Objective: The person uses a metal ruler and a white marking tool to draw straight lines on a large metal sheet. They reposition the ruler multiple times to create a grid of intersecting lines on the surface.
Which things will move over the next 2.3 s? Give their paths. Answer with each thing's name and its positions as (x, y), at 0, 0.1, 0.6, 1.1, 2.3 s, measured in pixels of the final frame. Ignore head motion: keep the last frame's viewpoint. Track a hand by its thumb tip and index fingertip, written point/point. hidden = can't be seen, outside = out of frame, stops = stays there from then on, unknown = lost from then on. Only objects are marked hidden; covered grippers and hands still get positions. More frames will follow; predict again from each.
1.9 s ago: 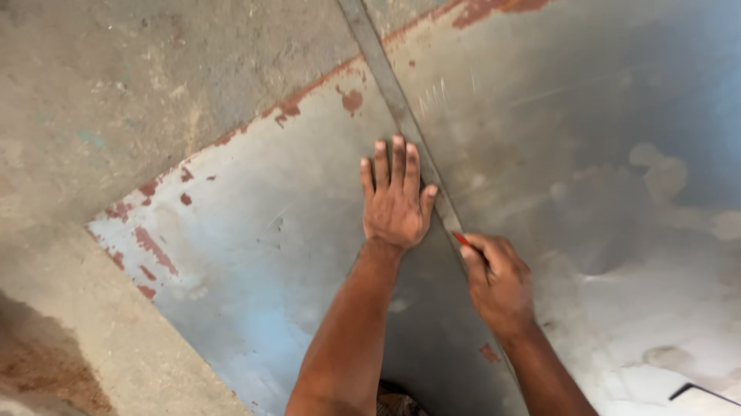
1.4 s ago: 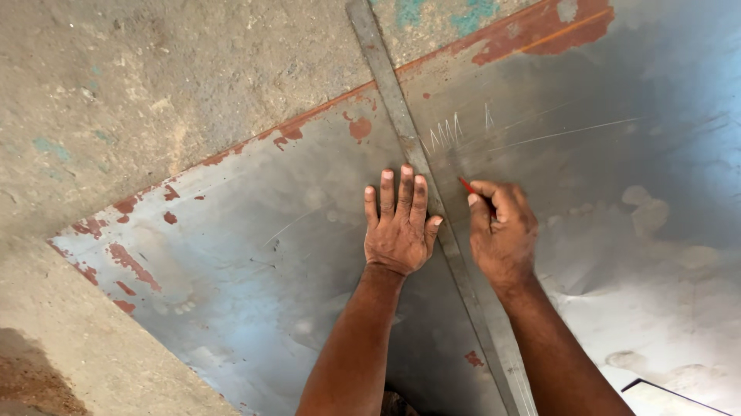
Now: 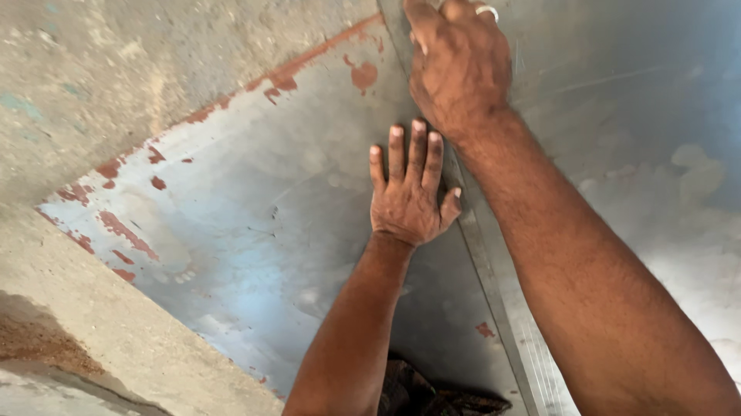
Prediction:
long steel straightedge: (480, 254) (478, 256) (474, 241) (487, 296) (476, 295)
left hand: (455, 188)/(432, 135) (454, 187)/(431, 134) (453, 186)/(429, 134) (450, 180)/(422, 127) (466, 288)/(442, 215)
right hand: (428, 50)/(415, 18) (426, 51)/(416, 21) (497, 250)/(488, 216) (470, 211)/(465, 171) (500, 313)/(500, 302)

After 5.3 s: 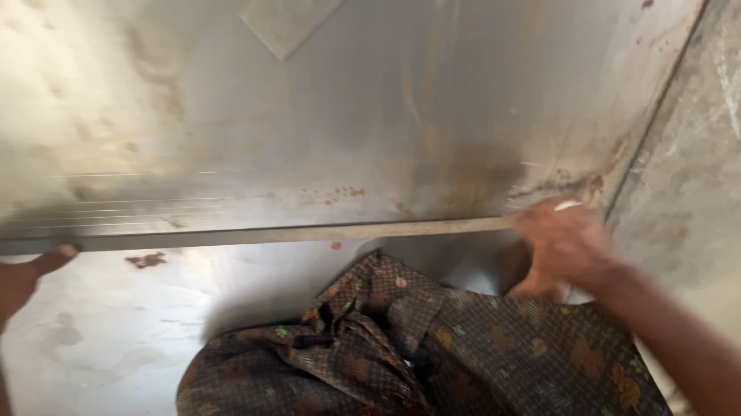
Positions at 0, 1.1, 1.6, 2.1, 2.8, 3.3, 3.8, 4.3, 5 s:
long steel straightedge: (301, 235) (258, 212) (278, 257) (274, 326) (255, 326) stops
small red blade: hidden (424, 217) (423, 242) (413, 260) (379, 5) (338, 61) (297, 104) hidden hidden
L-shaped steel square ruler: (295, 21) (295, 21) (295, 21) (295, 21) outside outside outside outside outside
left hand: (90, 239)/(10, 266) (95, 238)/(74, 226) (138, 276)/(114, 278) (156, 272)/(121, 257) (31, 131)/outside (42, 156)/outside (38, 149)/outside (25, 108)/outside (170, 284)/(152, 265)
right hand: (535, 234)/(528, 218) (432, 218)/(431, 211) (425, 239)/(432, 238) (422, 257)/(420, 248) outside (365, 58)/(319, 17) (306, 86)/(264, 41) (317, 199)/(336, 190) unknown

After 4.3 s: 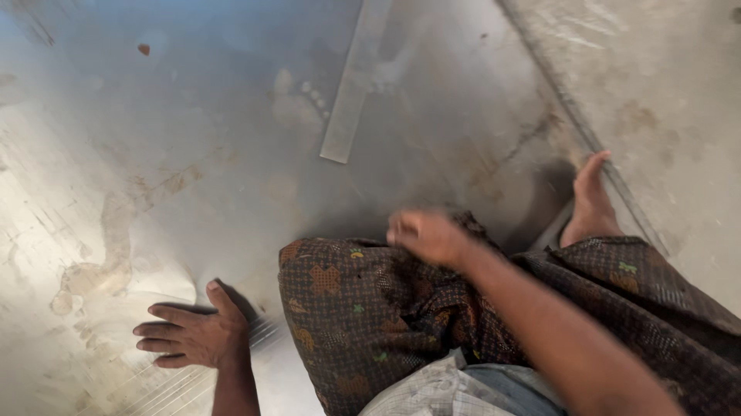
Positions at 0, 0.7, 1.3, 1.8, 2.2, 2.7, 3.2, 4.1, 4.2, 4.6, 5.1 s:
L-shaped steel square ruler: (357, 75) (357, 75) (357, 75) (357, 75) outside (417, 46) (373, 46) (386, 52) (385, 55) (370, 71) (380, 66)
white chalk stick: hidden outside outside outside outside outside outside outside outside (491, 19) (476, 4)
dark metal strip with chalk number: (567, 104) (567, 104) (567, 104) (567, 104) (567, 104) (567, 104) (567, 104) outside outside (496, 61) (567, 80)
left hand: (211, 283)/(150, 309) (330, 398)/(310, 384) (257, 391)/(240, 389) (295, 184)/(244, 158) (292, 183)/(257, 174) (331, 218)/(295, 190) (323, 218)/(314, 201) (283, 251)/(261, 221) (269, 255)/(247, 222) (240, 258)/(218, 218) (240, 244)/(220, 203)
right hand: (395, 237)/(403, 231) (462, 302)/(467, 245) (568, 127)/(572, 125) (522, 209)/(522, 189) (509, 216)/(510, 195) (531, 138)/(517, 135) (336, 36)/(328, 33) outside (458, 3)/outside (477, 41)/(491, 19) (472, 21)/(472, 11)

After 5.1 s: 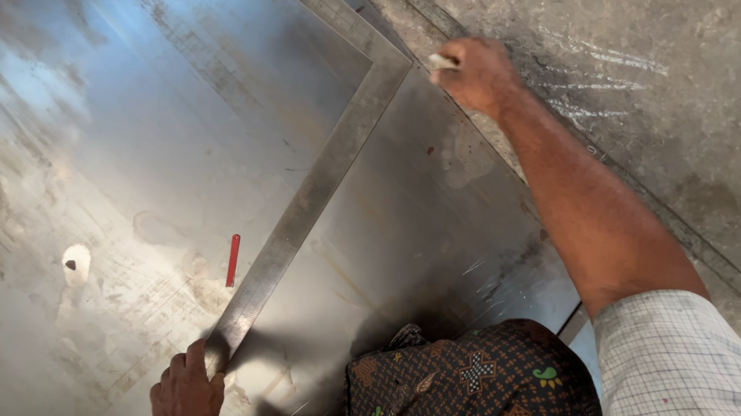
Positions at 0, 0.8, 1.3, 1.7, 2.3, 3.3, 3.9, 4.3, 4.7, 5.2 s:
L-shaped steel square ruler: (315, 194) (327, 202) (379, 209) (374, 212) (374, 214) (376, 213) (372, 217) (370, 221) stops
white chalk stick: (442, 61) (432, 70) (462, 99) (542, 174) (532, 209) (546, 189) (487, 155) (478, 144) stops
left hand: (221, 380)/(198, 340) (194, 360)/(173, 331) (285, 318)/(264, 275) (282, 312)/(261, 269) (282, 312)/(260, 272) (282, 310)/(262, 267) (285, 309)/(264, 268) stops
right hand: (441, 83)/(443, 64) (421, 90)/(422, 66) (452, 113)/(458, 90) (544, 186)/(537, 175) (534, 216)/(533, 205) (547, 197)/(543, 188) (490, 162)/(493, 157) (482, 152)/(484, 147) (483, 151)/(485, 147) (484, 150)/(488, 152)

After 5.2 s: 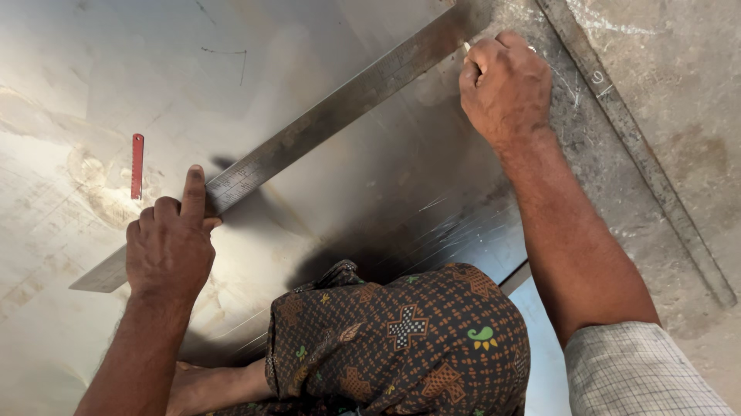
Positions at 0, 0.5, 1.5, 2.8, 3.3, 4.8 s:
L-shaped steel square ruler: (310, 129) (309, 132) (307, 135) (303, 138) (300, 140) (299, 145)
white chalk stick: (468, 47) (477, 48) (466, 56) (468, 55) (472, 69) (444, 76)
right hand: (472, 61)/(476, 64) (487, 64)/(487, 60) (473, 73)/(472, 66) (480, 69)/(479, 65) (493, 79)/(486, 81) (460, 91)/(457, 89)

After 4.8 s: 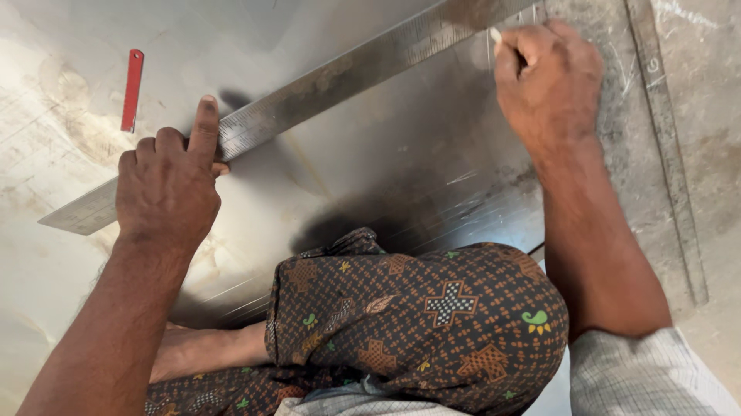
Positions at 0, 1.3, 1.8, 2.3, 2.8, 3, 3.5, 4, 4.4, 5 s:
white chalk stick: (496, 36) hidden hidden hidden (479, 56) (474, 50) (474, 47) (485, 76) (479, 46) (460, 65)
left hand: (224, 169)/(203, 104) (218, 184)/(195, 114) (221, 188)/(196, 122) (219, 187)/(195, 120) (218, 187)/(195, 119) (219, 187)/(197, 120) (225, 183)/(203, 119) stops

